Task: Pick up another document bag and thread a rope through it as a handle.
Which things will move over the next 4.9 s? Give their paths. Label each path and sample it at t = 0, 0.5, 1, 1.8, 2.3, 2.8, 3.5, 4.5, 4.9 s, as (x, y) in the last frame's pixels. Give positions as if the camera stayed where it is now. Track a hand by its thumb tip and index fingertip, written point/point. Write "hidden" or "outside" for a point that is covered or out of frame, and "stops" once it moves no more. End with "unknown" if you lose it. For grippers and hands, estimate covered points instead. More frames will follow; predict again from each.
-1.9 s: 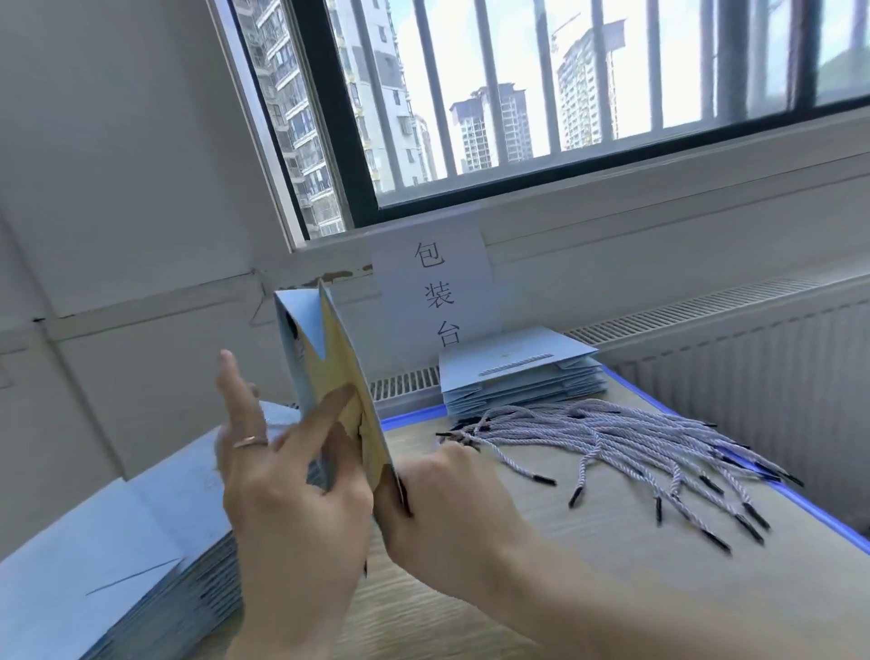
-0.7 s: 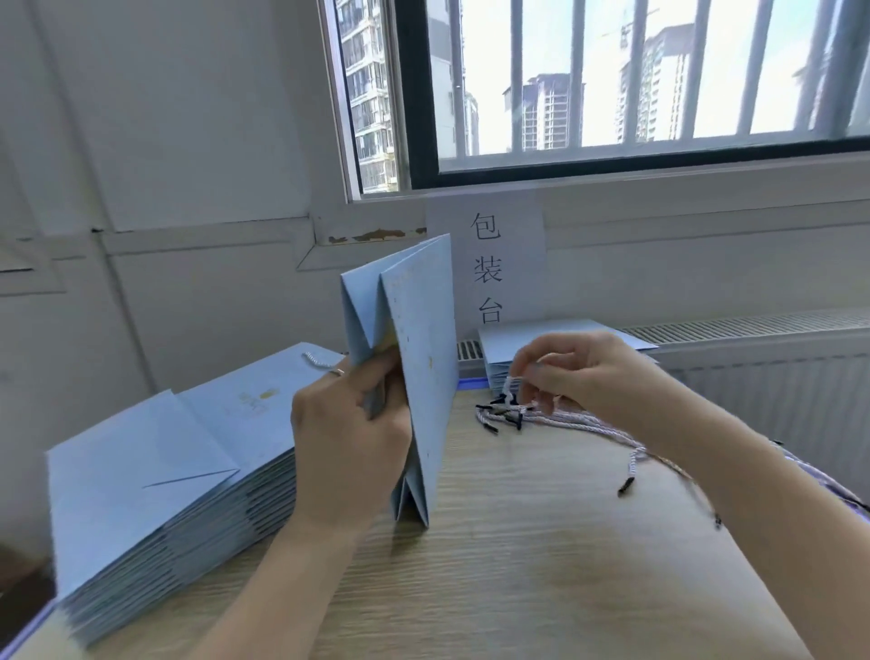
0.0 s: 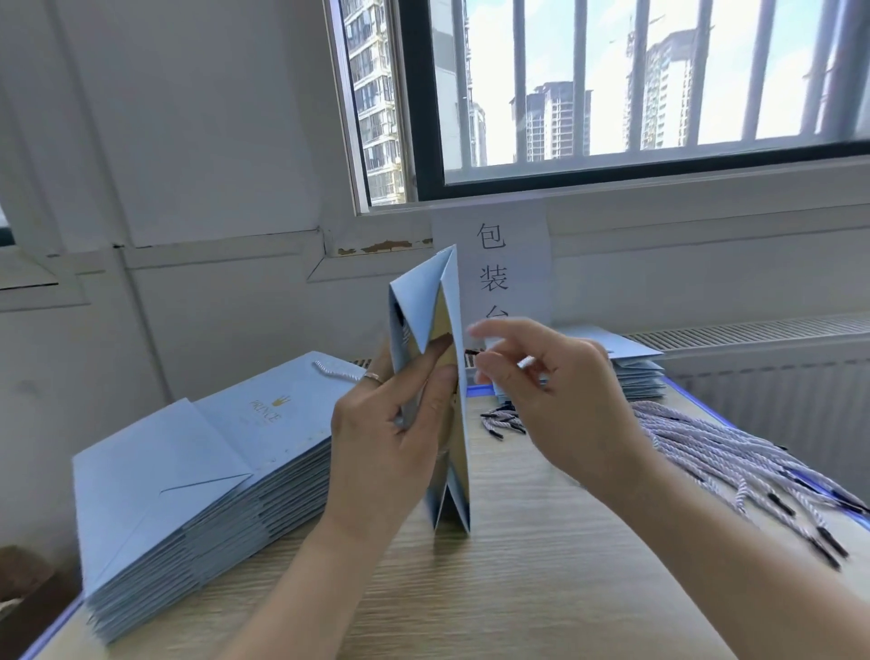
light blue paper bag: (435, 381) (440, 387) (440, 384) (431, 368) (440, 369) (449, 369) (459, 371) stops
white twisted rope with black tips: (523, 381) (527, 418) (483, 369) (466, 418) (473, 381) (504, 374) (509, 368) (509, 359) (501, 353)
left hand: (445, 370)/(453, 335) (461, 364)/(450, 329) (444, 369)/(456, 351) (427, 444)/(438, 462) (448, 472)/(459, 478) (460, 466)/(488, 473) (462, 485)/(455, 513) (492, 474)/(494, 480) (468, 386)/(473, 368)
right hand: (480, 359)/(468, 348) (479, 349)/(475, 346) (448, 399)/(462, 350) (449, 438)/(470, 419) (484, 475)/(497, 487) (481, 448)/(484, 442) (446, 468)/(475, 386) (473, 431)/(476, 372) (486, 429)/(472, 375)

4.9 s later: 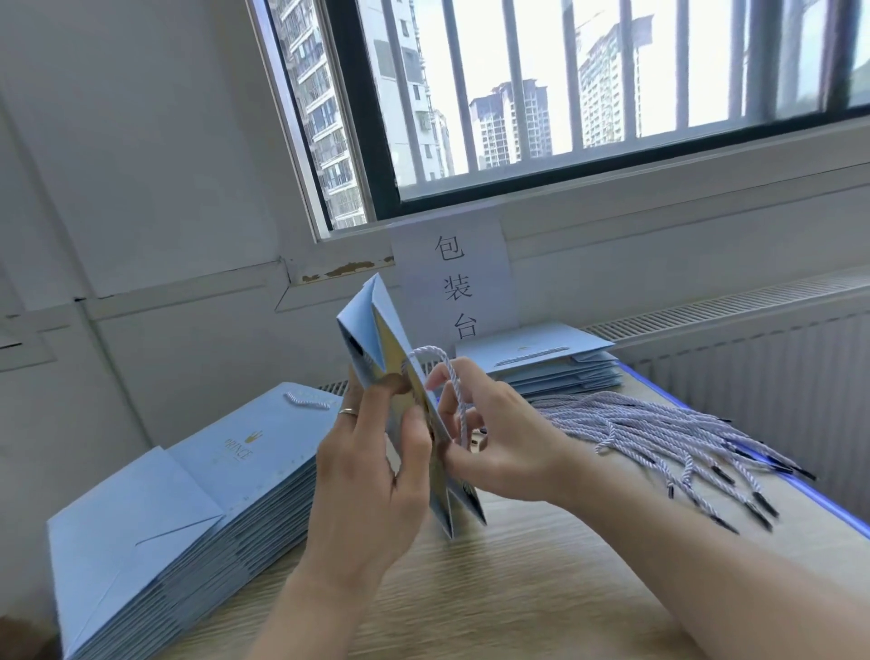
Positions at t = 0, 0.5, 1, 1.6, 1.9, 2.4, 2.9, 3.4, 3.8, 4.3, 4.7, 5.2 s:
light blue paper bag: (408, 395) (406, 392) (402, 401) (392, 395) (389, 394) (392, 394) (393, 394) (386, 395) (392, 393) (394, 394) (381, 393) (368, 339)
white twisted rope with black tips: (449, 370) (453, 383) (433, 420) (417, 417) (416, 413) (415, 415) (415, 412) (411, 415) (415, 413) (412, 413) (385, 419) (377, 382)
left hand: (416, 407)/(422, 388) (396, 380)/(401, 386) (413, 430)/(418, 452) (413, 444)/(414, 464) (390, 412)/(394, 428) (409, 435)/(391, 479) (402, 442)/(399, 468) (411, 448)/(397, 474) (415, 458)/(417, 466) (344, 384)/(325, 363) (323, 318)/(310, 374) (274, 376)/(303, 410)
right hand: (444, 442)/(427, 393) (430, 453)/(422, 403) (438, 465)/(416, 405) (429, 471)/(487, 489) (431, 474)/(480, 501) (430, 475)/(484, 490) (426, 471)/(479, 496) (427, 474)/(478, 499) (424, 475)/(473, 507) (422, 472)/(476, 499) (396, 468)/(456, 498) (468, 364)/(477, 397)

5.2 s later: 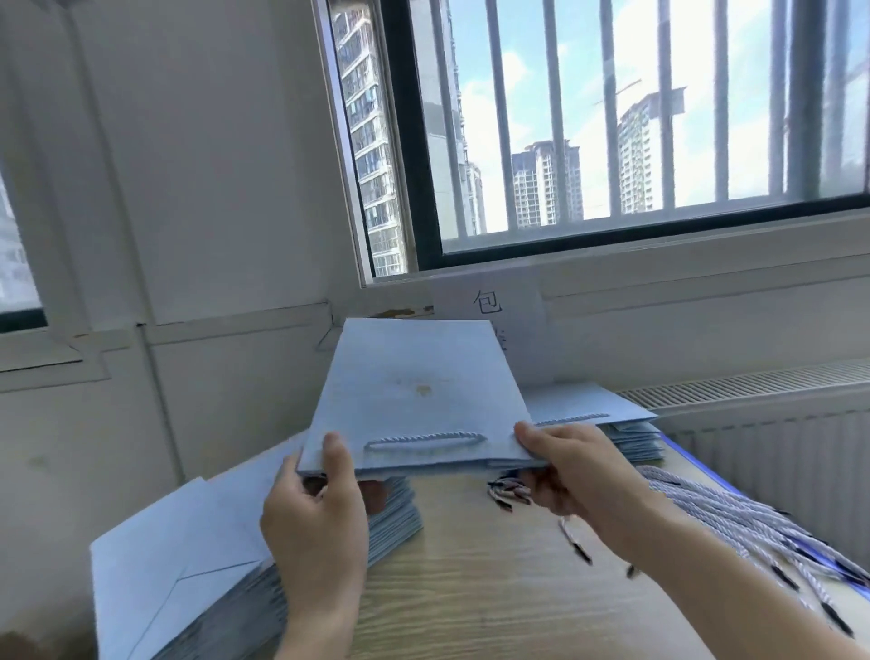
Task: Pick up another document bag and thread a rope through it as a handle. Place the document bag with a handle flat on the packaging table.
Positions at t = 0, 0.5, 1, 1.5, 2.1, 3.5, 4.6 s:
light blue paper bag: (419, 395) (478, 364) (550, 392) (553, 409) (554, 415) (556, 415) (564, 404)
white twisted rope with black tips: (424, 438) (503, 401) (570, 405) (566, 423) (571, 436) (571, 433) (568, 409)
white twisted rope with black tips: hidden (597, 489) (597, 489) (597, 489) (597, 489) (597, 489) (589, 518)
left hand: (329, 424)/(352, 460) (421, 406)/(423, 424) (510, 401)/(505, 435) (514, 414)/(495, 434) (555, 435)/(505, 436) (500, 431)/(504, 455) (386, 508)/(375, 483)
right hand: (513, 427)/(521, 463) (575, 385)/(594, 413) (634, 384)/(645, 411) (606, 409)/(638, 430) (574, 437)/(618, 444) (638, 427)/(630, 419) (589, 525)/(561, 549)

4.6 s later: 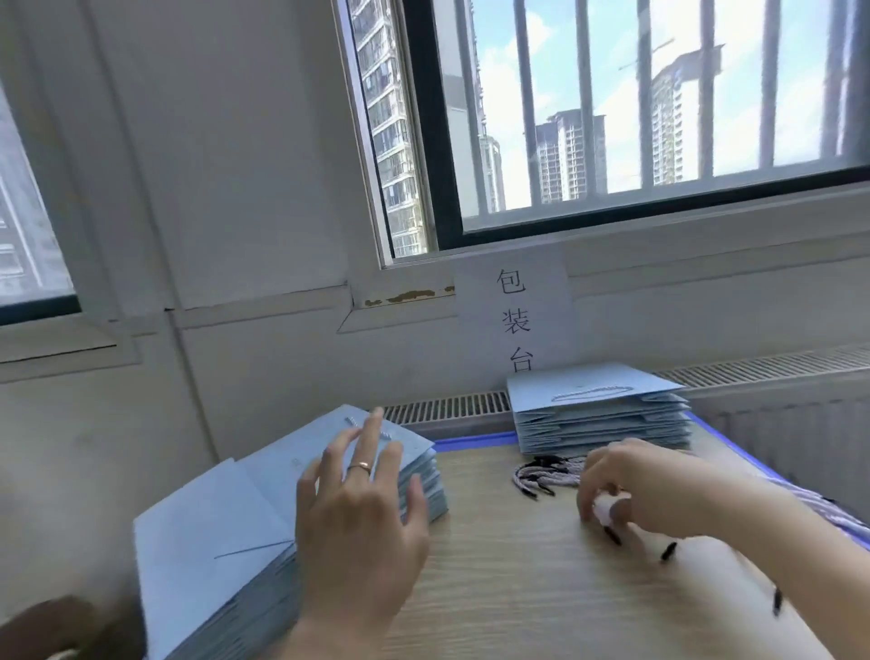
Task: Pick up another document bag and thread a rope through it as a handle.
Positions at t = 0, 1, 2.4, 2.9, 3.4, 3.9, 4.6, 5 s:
light blue paper bag: (265, 504) (338, 478) (499, 446) (454, 443) (417, 458) (435, 446) stops
white twisted rope with black tips: (618, 501) (615, 480) (545, 523) (535, 511) (497, 526) (546, 559) (555, 535) (548, 541)
left hand: (412, 491)/(401, 467) (400, 525)/(441, 490) (544, 551)/(511, 470) (462, 462)/(461, 433) (407, 450)/(426, 466) (397, 437)/(429, 474) (424, 431)/(450, 440) (437, 447)/(443, 421)
right hand: (620, 508)/(590, 533) (599, 472)/(590, 499) (537, 436)/(518, 402) (480, 465)/(483, 417) (444, 548)/(453, 495) (489, 455)/(528, 493) (464, 430)/(476, 444) (453, 434)/(462, 447)

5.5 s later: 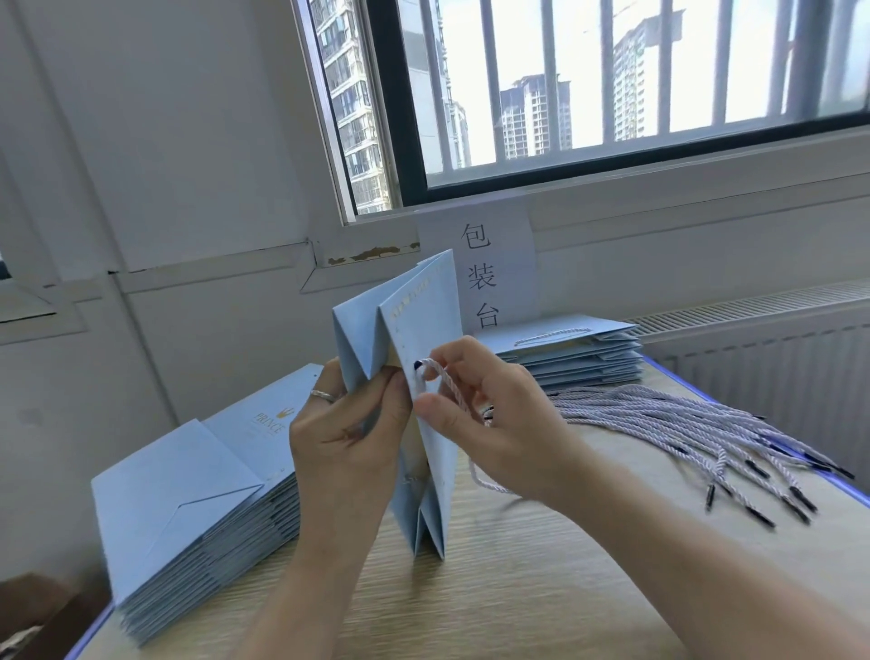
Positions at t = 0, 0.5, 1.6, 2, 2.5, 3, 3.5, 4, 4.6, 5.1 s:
light blue paper bag: (411, 392) (416, 386) (426, 381) (430, 379) (427, 376) (433, 378) (435, 372) stops
white twisted rope with black tips: (476, 456) (468, 412) (486, 398) (508, 354) (491, 375) (490, 383) (489, 379) (489, 385) (489, 372) (491, 372)
left hand: (409, 377)/(417, 352) (409, 384)/(419, 388) (440, 438)/(426, 469) (440, 446)/(435, 468) (437, 444)/(437, 465) (448, 455)/(461, 458) (461, 458)/(473, 452) (465, 457)/(474, 457) (449, 465)/(461, 467) (457, 457)/(471, 466)
right hand: (416, 393)/(423, 378) (423, 438)/(451, 423) (474, 434)/(496, 450) (500, 410)/(489, 399) (488, 431)/(498, 444) (480, 460)/(488, 450) (475, 452)/(486, 449) (475, 462)/(464, 431) (453, 421)/(479, 444) (459, 421)/(491, 441)

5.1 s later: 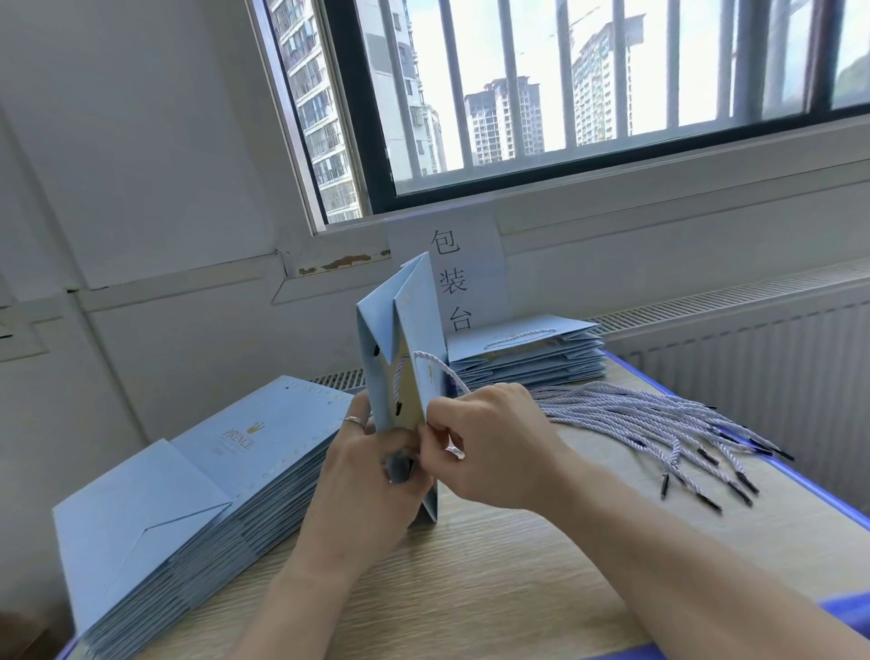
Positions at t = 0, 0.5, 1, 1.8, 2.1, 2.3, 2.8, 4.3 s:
light blue paper bag: (405, 378) (404, 377) (407, 376) (388, 375) (375, 382) (378, 385) (382, 385) (373, 384)
white twisted rope with black tips: (454, 378) (455, 377) (458, 370) (425, 371) (426, 380) (411, 389) (407, 404) (401, 405)
left hand: (426, 462)/(437, 471) (434, 464)/(444, 466) (431, 452)/(434, 472) (394, 414)/(398, 432) (398, 398)/(404, 404) (399, 420)/(408, 448) (396, 426)/(395, 451) (389, 408)/(389, 422)
right hand: (424, 428)/(455, 446) (430, 420)/(458, 443) (436, 422)/(464, 440) (426, 416)/(460, 445) (427, 422)/(458, 446) (425, 424)/(456, 446) (425, 484)/(467, 490) (423, 490)/(466, 498)

